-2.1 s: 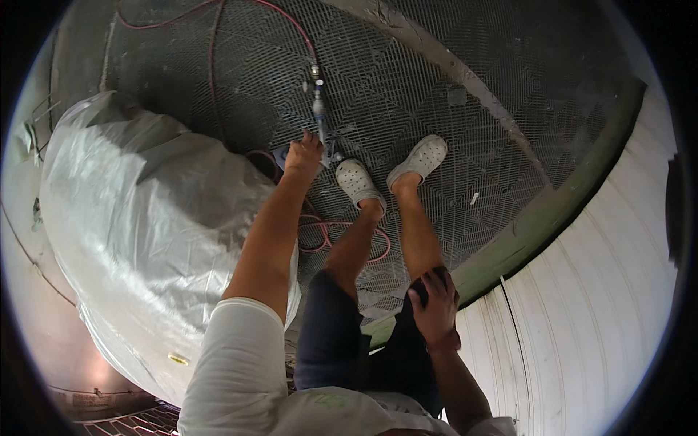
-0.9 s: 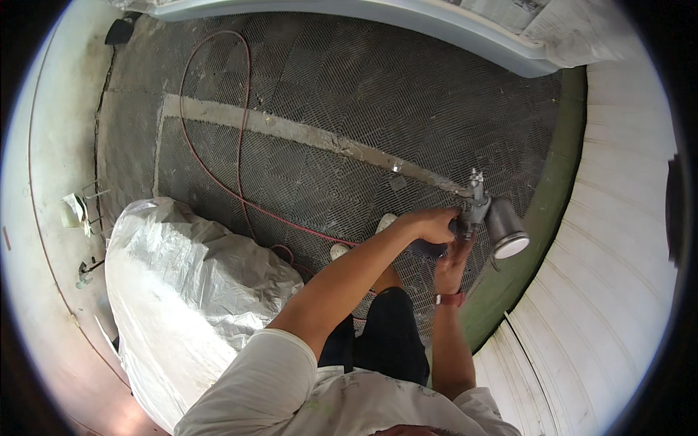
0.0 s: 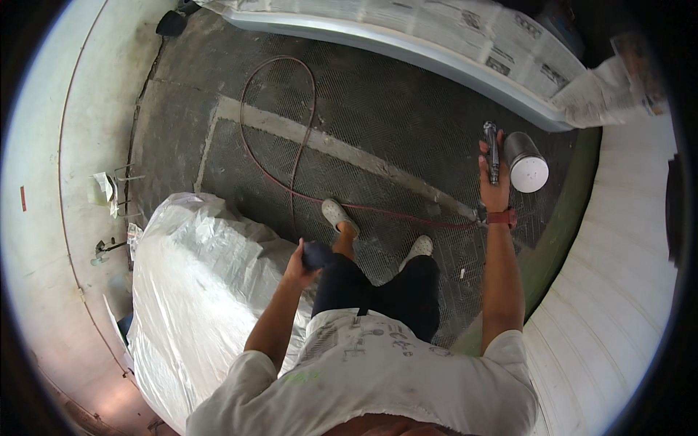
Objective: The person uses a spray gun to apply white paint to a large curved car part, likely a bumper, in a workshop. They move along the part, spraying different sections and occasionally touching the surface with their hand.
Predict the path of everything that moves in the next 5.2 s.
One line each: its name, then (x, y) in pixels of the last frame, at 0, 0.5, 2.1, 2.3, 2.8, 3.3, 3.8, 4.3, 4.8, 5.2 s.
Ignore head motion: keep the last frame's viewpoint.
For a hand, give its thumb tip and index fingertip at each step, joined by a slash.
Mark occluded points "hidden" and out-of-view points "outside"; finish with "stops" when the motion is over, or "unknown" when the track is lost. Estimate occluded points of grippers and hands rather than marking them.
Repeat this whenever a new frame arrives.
metal spray gun with paint cup: (504, 160) (365, 127) (366, 81) (365, 76) (386, 90) (417, 108) (391, 91) (375, 82) (358, 78) (357, 80)
dark blue cloth: (316, 255) (256, 232) hidden hidden hidden hidden hidden hidden hidden hidden
left hand: (301, 237)/(317, 242) (240, 217)/(255, 219) (325, 63)/(320, 49) (324, 101)/(319, 85) (371, 72)/(373, 52) (445, 96)/(458, 79) (386, 60)/(384, 39) (284, 66)/(271, 62) (326, 63)/(312, 49) (328, 42)/(312, 28)
right hand: (482, 157)/(498, 134) (353, 143)/(364, 133) (359, 93)/(366, 80) (360, 87)/(366, 74) (384, 99)/(395, 83) (420, 115)/(421, 103) (391, 98)/(400, 85) (375, 90)/(384, 77) (359, 85)/(364, 74) (356, 90)/(359, 79)

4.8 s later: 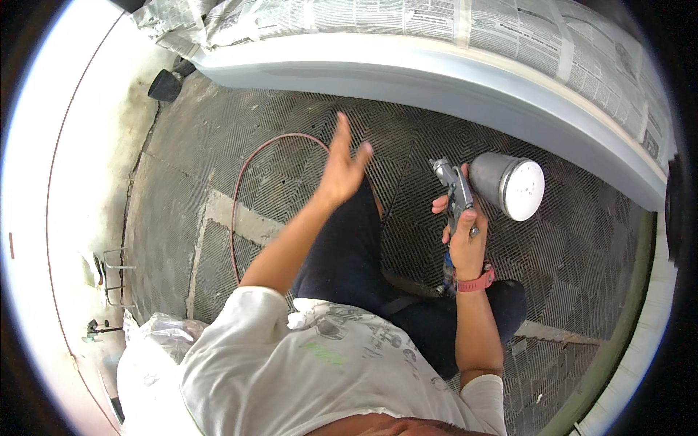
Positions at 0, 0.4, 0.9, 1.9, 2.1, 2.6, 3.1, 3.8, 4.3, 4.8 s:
metal spray gun with paint cup: (469, 191) (470, 200) (461, 177) (409, 140) (404, 136) (435, 132) (486, 161) (565, 227) (540, 220) (470, 183)
left hand: (366, 147)/(336, 118) (363, 105)/(333, 77) (424, 118)/(423, 88) (452, 124)/(443, 78) (375, 98)/(363, 62) (348, 79)/(324, 46) (405, 103)/(404, 63) (553, 159)/(555, 107) (487, 134)/(493, 92) (263, 78)/(238, 69)
right hand: (475, 211)/(458, 172) (472, 227)/(451, 185) (468, 204)/(455, 155) (413, 166)/(417, 125) (400, 148)/(406, 115) (432, 144)/(427, 119) (489, 184)/(475, 140) (571, 255)/(550, 202) (551, 247)/(536, 191) (475, 208)/(464, 162)

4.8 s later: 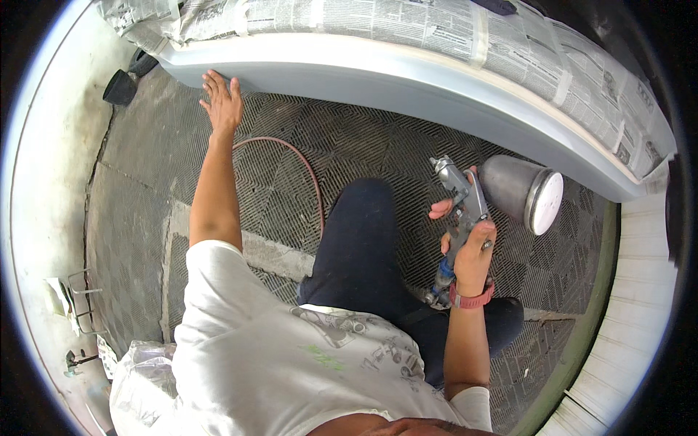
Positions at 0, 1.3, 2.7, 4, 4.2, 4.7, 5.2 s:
metal spray gun with paint cup: (480, 198) (531, 215) (556, 255) (579, 256) (585, 254) (580, 280) (608, 298)
left hand: (243, 78)/(215, 68) (468, 145)/(485, 113) (417, 126)/(426, 97) (500, 128)/(494, 86) (556, 168)/(571, 139) (566, 179)/(578, 153) (415, 110)/(382, 77)
right hand: (494, 224)/(468, 176) (544, 235)/(519, 191) (557, 280)/(549, 235) (582, 270)/(572, 236) (588, 271)/(569, 247) (579, 294)/(570, 273) (616, 315)/(604, 287)

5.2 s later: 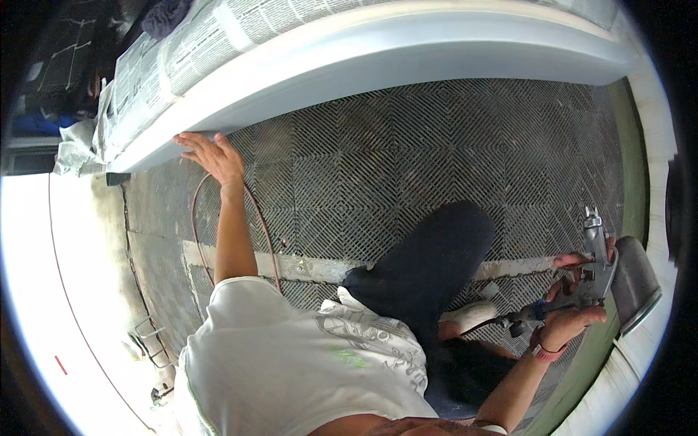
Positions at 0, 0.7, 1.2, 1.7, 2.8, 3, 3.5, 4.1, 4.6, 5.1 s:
metal spray gun with paint cup: (603, 272) (605, 222) (634, 212) (619, 191) (639, 215) (642, 224) (629, 214) (622, 207) (627, 209) (636, 209)
left hand: (223, 132)/(185, 130) (532, 87)/(548, 49) (587, 66)/(589, 29) (467, 58)/(451, 6) (561, 73)/(574, 66) (590, 63)/(590, 45) (560, 68)/(560, 58) (281, 124)/(267, 133) (497, 43)/(494, 51) (483, 32)/(480, 36)
right hand: (604, 323)/(605, 241) (614, 248)/(595, 191) (635, 226)/(629, 190) (619, 199)/(608, 177) (638, 227)/(636, 200) (642, 240)/(637, 211) (638, 232)/(619, 196) (635, 226)/(609, 184) (638, 227)/(617, 189) (644, 224)/(626, 190)

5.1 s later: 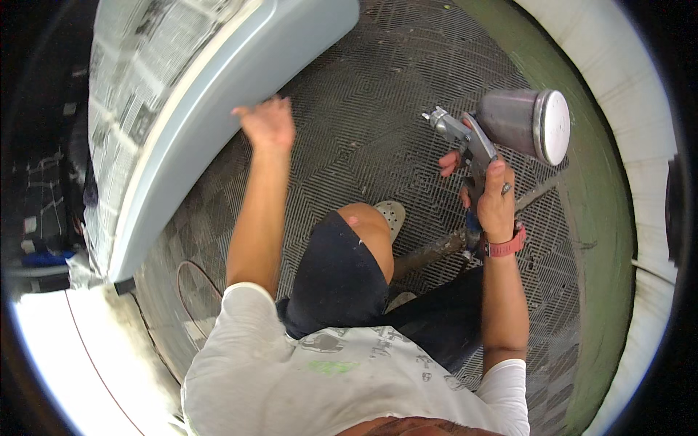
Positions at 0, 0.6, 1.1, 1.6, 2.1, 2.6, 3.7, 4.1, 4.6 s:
metal spray gun with paint cup: (485, 140) (478, 9) outside outside outside outside outside outside outside
left hand: (230, 103)/(258, 91) (357, 78)/(355, 44) (367, 55)/(360, 27) (345, 7)/outside (347, 45)/(347, 15) (342, 44)/(332, 28) (342, 54)/(293, 34) (336, 30)/(269, 24) (460, 43)/(462, 55)
right hand: (501, 155)/(464, 124) outside/(458, 30) outside outside outside outside outside outside outside

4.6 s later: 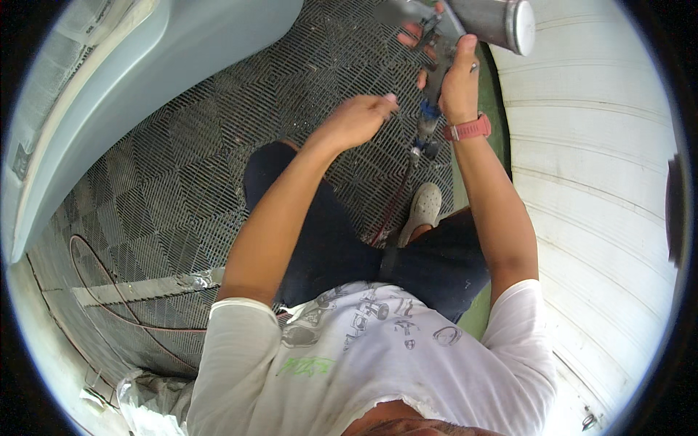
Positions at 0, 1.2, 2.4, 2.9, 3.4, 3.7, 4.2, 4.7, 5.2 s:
metal spray gun with paint cup: (453, 27) (410, 38) (438, 46) (438, 47) (434, 46) (430, 46) (413, 50) (356, 86) (394, 39)
left hand: (394, 99)/(389, 103) (428, 72)/(430, 82) (446, 82)/(448, 93) (448, 81)/(448, 94) (450, 82)/(449, 97) (449, 82)/(450, 96) (429, 109)/(431, 106) (399, 142)/(401, 137) (414, 109)/(418, 103)
right hand: (470, 31)/(420, 14) (458, 63)/(429, 44) (476, 66)/(452, 44) (473, 68)/(446, 45) (473, 68)/(440, 43) (468, 65)/(437, 41) (442, 74)/(405, 51) (389, 101)/(349, 92) (415, 50)/(384, 40)

